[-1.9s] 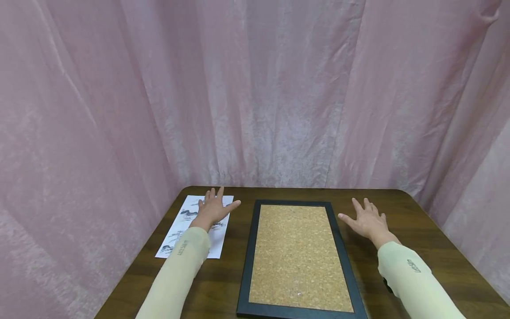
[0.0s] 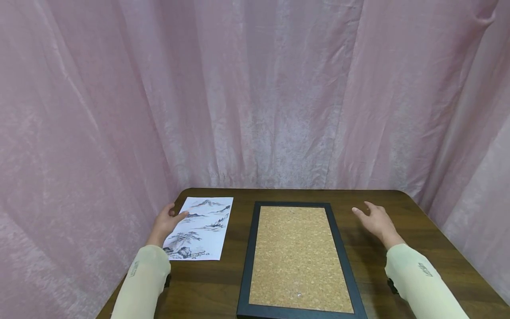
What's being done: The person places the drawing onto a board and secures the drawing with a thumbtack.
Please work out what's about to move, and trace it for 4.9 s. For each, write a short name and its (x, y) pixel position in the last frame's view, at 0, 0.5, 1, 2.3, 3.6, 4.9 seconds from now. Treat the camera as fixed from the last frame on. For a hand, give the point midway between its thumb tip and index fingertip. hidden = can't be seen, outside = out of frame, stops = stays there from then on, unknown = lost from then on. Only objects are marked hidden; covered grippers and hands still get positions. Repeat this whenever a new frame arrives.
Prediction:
landscape ink drawing on white paper: (198, 227) (198, 227) (198, 227) (199, 226) (205, 220) (251, 209)
left hand: (179, 207) (170, 219) (168, 228) (167, 238) (174, 230) (219, 222)
right hand: (356, 204) (362, 205) (368, 208) (367, 228) stops

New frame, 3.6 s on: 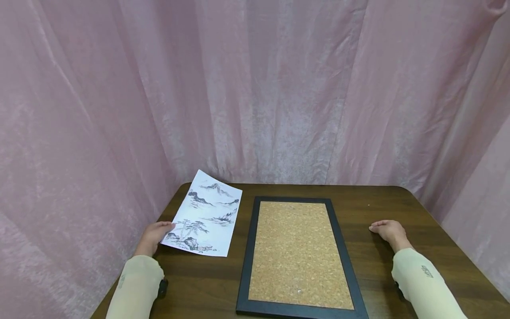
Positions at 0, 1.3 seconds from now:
landscape ink drawing on white paper: (205, 215) (251, 204)
left hand: (173, 225) (219, 217)

